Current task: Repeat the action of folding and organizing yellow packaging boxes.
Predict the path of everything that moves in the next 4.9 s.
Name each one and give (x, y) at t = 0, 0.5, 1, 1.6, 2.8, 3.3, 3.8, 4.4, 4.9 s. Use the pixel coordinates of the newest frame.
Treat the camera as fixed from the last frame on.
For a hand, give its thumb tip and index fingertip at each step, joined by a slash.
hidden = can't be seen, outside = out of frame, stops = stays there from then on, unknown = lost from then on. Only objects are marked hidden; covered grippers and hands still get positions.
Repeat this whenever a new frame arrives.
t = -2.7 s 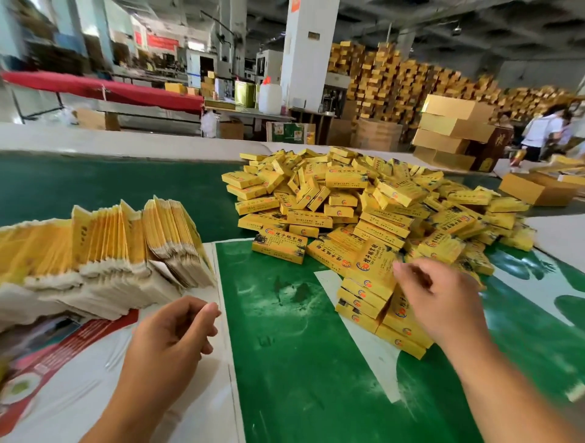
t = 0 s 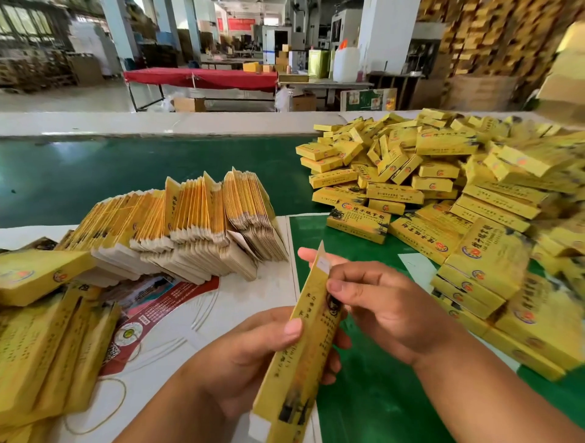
yellow packaging box: (300, 352) (293, 305) (292, 312) (298, 323) (290, 333) (321, 338) (307, 335) (307, 345) (305, 348)
left hand: (336, 331)/(349, 320) (330, 324)/(308, 273) (285, 275)/(287, 277) (261, 263)/(293, 271) (303, 344)/(324, 305) (307, 301)/(298, 269) (303, 291)/(295, 255) (292, 291)/(290, 287) (291, 289)/(294, 288)
right hand: (321, 287)/(325, 315) (297, 289)/(293, 286) (309, 279)/(324, 310) (325, 251)/(315, 286) (314, 281)/(314, 291) (333, 262)/(345, 295) (316, 281)/(322, 257) (316, 292)/(303, 272) (321, 271)/(299, 276)

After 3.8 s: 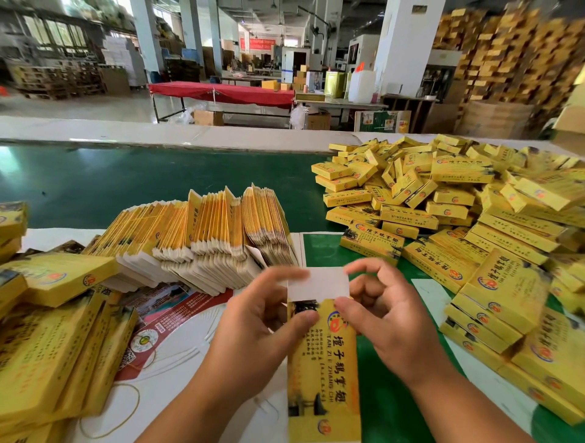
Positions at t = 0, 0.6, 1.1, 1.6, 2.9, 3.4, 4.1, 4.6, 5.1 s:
yellow packaging box: (323, 356) (322, 367) (319, 369) (311, 328) (309, 320) (349, 303) (316, 317) (313, 319) (313, 323)
left hand: (320, 312)/(314, 276) (308, 311)/(307, 307) (308, 309)/(310, 307) (350, 331)/(306, 280) (331, 341)/(298, 264) (341, 366)/(337, 277) (313, 317)/(299, 283) (306, 305)/(299, 288) (303, 297)/(298, 298)
right hand: (333, 302)/(339, 279) (332, 314)/(319, 293) (338, 293)/(316, 296) (333, 292)/(324, 284) (318, 304)/(313, 276) (360, 282)/(352, 286) (332, 301)/(329, 281) (326, 303)/(341, 268) (334, 294)/(336, 296)

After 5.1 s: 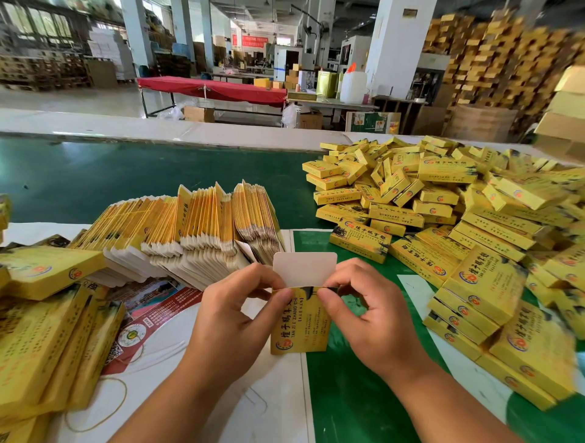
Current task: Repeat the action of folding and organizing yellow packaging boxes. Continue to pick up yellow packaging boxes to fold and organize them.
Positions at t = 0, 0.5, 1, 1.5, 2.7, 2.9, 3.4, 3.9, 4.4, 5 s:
yellow packaging box: (301, 316) (303, 315) (304, 317) (301, 298) (289, 303) (283, 305) (299, 325) (313, 311) outside (536, 331)
left hand: (291, 290)/(287, 291) (287, 292)/(293, 277) (293, 290)/(291, 281) (334, 322)/(291, 263) (311, 322)/(281, 260) (304, 314)/(282, 260) (299, 299)/(305, 278) (301, 301)/(303, 286) (311, 315)/(322, 311) (320, 336)/(315, 315)
right hand: (322, 287)/(324, 289) (322, 290)/(318, 270) (321, 289)/(321, 281) (325, 277)/(328, 278) (304, 295)/(295, 269) (295, 302)/(283, 275) (309, 301)/(302, 274) (340, 270)/(344, 249) outside (563, 314)/(565, 324)

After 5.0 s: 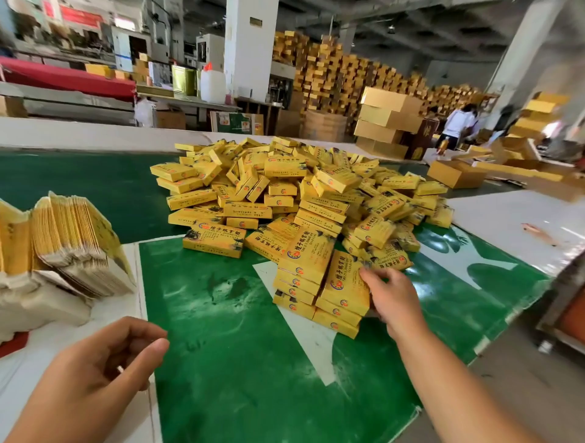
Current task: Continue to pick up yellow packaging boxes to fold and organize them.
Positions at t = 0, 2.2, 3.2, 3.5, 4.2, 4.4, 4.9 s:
yellow packaging box: (347, 283) (327, 280) stops
yellow packaging box: hidden (100, 376) (130, 385) (124, 363) (122, 352) (122, 351) (135, 357)
left hand: (153, 349)/(159, 328) (37, 351)/(118, 331) (120, 364)/(183, 346) (129, 342)/(172, 326) (139, 325)/(115, 317) (95, 305)/(112, 317) (86, 309)/(122, 322)
right hand: (361, 266)/(364, 272) (199, 293)/(144, 289) (158, 310)/(154, 338) (143, 319)/(146, 293) (150, 317)/(137, 338) (149, 306)/(145, 337) (159, 290)/(163, 328)

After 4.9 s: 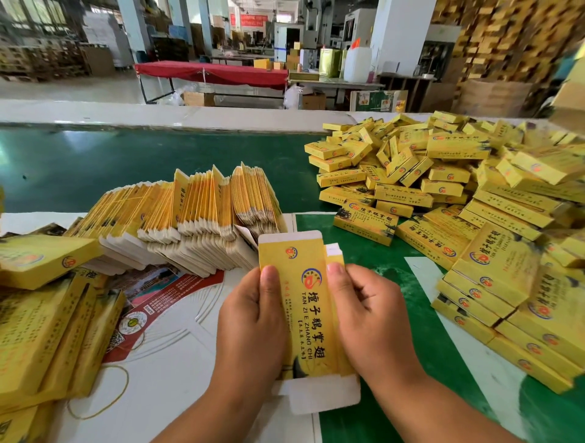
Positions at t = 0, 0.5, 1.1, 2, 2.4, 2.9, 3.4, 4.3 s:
yellow packaging box: (307, 320) (300, 326) (292, 339) (338, 354) (314, 341) (311, 348) (310, 351) (309, 299)
left hand: (275, 265)/(298, 284) (320, 291)/(333, 282) (313, 321)/(341, 305) (330, 317)/(317, 316) (308, 295)/(291, 242) (300, 294)/(296, 286) (300, 287)/(303, 288) (334, 336)/(307, 273)
right hand: (335, 263)/(329, 300) (323, 281)/(308, 248) (330, 288)/(335, 291) (337, 268)/(361, 307) (326, 293)/(326, 252) (320, 297)/(312, 277) (330, 273)/(310, 277) (331, 272)/(327, 284)

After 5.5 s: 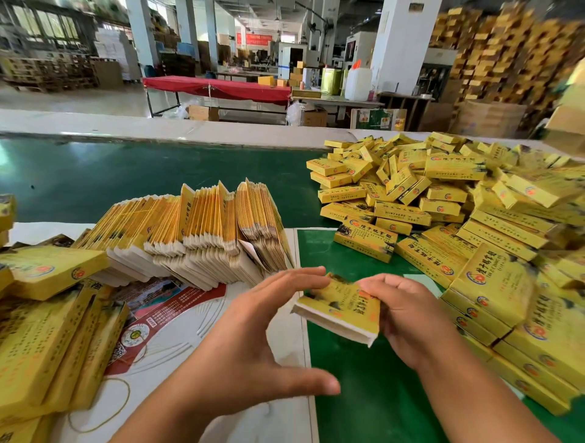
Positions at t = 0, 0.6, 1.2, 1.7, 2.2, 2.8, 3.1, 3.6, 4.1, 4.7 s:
yellow packaging box: (340, 308) (306, 315) (302, 318) (305, 321) (305, 323) (306, 323) (313, 308) (320, 312) (305, 310) (315, 319)
left hand: (343, 380)/(338, 283) (305, 310)/(292, 277) (299, 293)/(286, 293) (299, 293)/(289, 273) (296, 292)/(297, 285) (304, 294)/(299, 284) (356, 349)/(304, 266) (359, 358)/(321, 281) (337, 330)/(301, 263) (305, 295)/(318, 276)
right hand: (357, 285)/(352, 292) (325, 306)/(329, 288) (324, 310)/(330, 273) (330, 299)/(338, 271) (334, 297)/(325, 285) (327, 299)/(330, 295) (329, 288)/(338, 292) (337, 280)/(352, 294) (317, 295)/(311, 275) (330, 297)/(319, 272)

